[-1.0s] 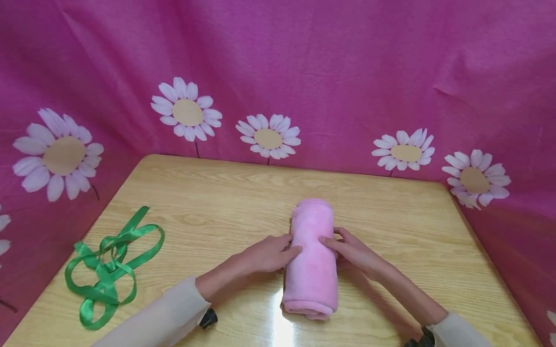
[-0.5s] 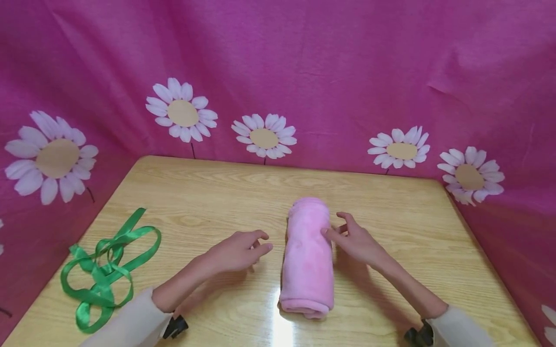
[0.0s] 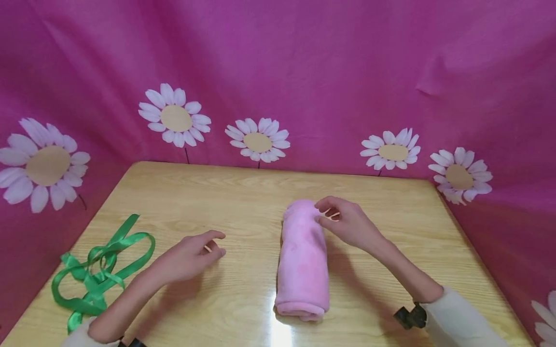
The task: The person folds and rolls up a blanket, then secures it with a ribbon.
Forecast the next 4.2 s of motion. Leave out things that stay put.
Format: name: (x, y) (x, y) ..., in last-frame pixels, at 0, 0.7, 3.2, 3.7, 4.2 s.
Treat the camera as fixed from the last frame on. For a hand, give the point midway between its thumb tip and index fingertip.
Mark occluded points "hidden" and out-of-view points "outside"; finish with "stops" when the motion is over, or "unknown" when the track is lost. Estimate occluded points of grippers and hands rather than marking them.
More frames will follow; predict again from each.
green satin ribbon: (98, 278) (98, 278) (105, 275) (109, 280) (111, 282)
left hand: (232, 241) (163, 244) (109, 294) (112, 303) (111, 300)
right hand: (317, 212) (265, 230) (164, 257) (173, 261) (176, 250)

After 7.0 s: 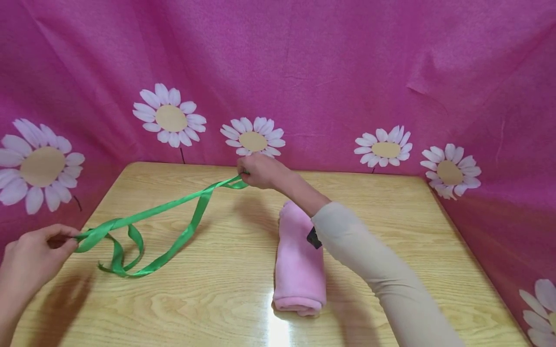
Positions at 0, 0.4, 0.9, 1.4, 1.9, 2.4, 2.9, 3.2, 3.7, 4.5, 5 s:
green satin ribbon: (158, 210) (166, 204) (175, 194) (189, 179) (213, 164) (239, 154) (275, 143) (288, 171) (295, 159) (299, 152) (302, 154)
left hand: (91, 234) (92, 222) (101, 208) (103, 188) (124, 172) (147, 158) (184, 149) (199, 150) (199, 153) (191, 150) (180, 155)
right hand: (250, 178) (266, 180) (279, 176) (295, 168) (318, 155) (348, 147) (371, 141) (378, 144) (380, 155) (406, 159) (420, 158)

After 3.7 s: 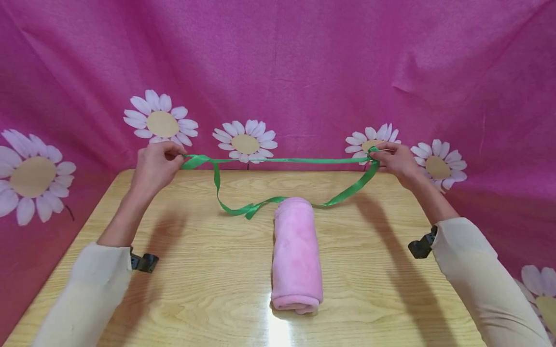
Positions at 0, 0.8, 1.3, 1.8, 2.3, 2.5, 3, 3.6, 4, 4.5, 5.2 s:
green satin ribbon: (287, 160) (290, 153) (294, 155) (294, 162) (296, 165) (297, 167) (299, 170) (311, 199) (316, 206) stops
left hand: (191, 157) (184, 154) (172, 160) (159, 169) (148, 169) (145, 166) (132, 168) (144, 177) (146, 183) (146, 191) (152, 201)
right hand: (369, 154) (394, 156) (408, 155) (410, 160) (424, 164) (428, 168) (431, 169) (412, 183) (408, 190) (409, 201) (407, 209)

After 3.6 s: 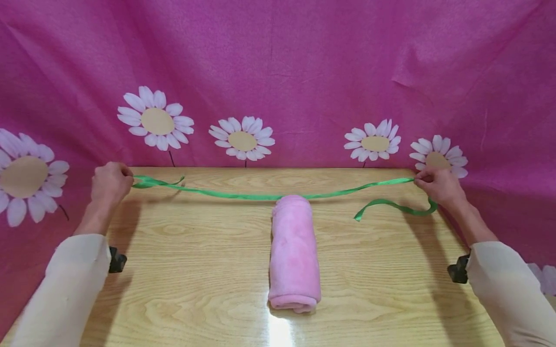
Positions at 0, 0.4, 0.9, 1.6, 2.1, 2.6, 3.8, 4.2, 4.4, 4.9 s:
green satin ribbon: (309, 197) (314, 204) (315, 206) (315, 208) (315, 208) (315, 208) (300, 192) stops
left hand: (139, 176) (141, 181) (141, 190) (148, 200) (164, 193) (199, 201) (207, 189) (198, 190) (202, 189) (203, 190)
right hand: (412, 180) (408, 187) (408, 198) (407, 206) (404, 200) (372, 199) (377, 194) stops

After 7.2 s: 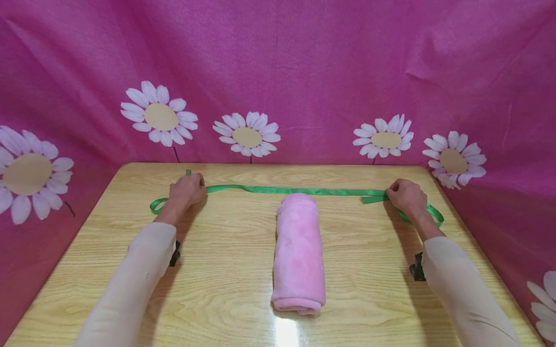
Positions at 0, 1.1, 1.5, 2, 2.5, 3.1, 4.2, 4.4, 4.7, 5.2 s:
rolled pink blanket: (299, 254) (299, 254) (299, 254) (299, 254) (299, 253) (300, 251) (296, 207) (295, 201) (295, 195) (295, 190)
green satin ribbon: (307, 191) (343, 193) stops
left hand: (210, 186) (251, 193) (264, 205) (281, 221) (290, 228) (292, 228) (290, 190) (289, 185) (289, 179) (289, 180)
right hand: (388, 190) (355, 191) (343, 204) (325, 220) (314, 228) (312, 228) (309, 191) (308, 186) (307, 181) (308, 177)

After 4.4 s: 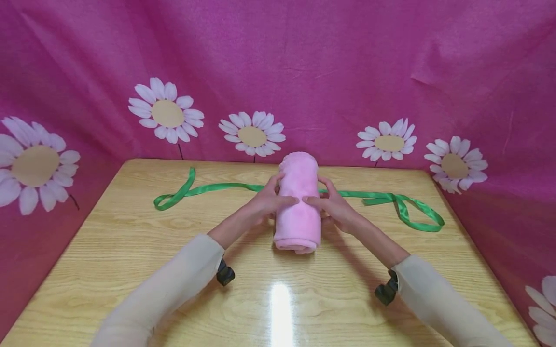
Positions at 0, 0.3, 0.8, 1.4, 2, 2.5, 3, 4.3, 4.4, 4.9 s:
rolled pink blanket: (298, 201) (298, 195) (298, 191) (298, 191) (297, 192) (297, 193) (296, 193) (296, 205) (296, 208) (298, 227)
green satin ribbon: (345, 194) (345, 194) (345, 194) (345, 194) (345, 194) (345, 194) (322, 191) (321, 202) (321, 204) (324, 222)
left hand: (293, 185) (293, 179) (293, 180) (292, 181) (291, 182) (291, 184) (288, 182) (292, 195) (292, 197) (293, 214)
right hand: (312, 187) (311, 181) (312, 178) (311, 177) (310, 178) (310, 179) (311, 180) (307, 193) (308, 195) (309, 213)

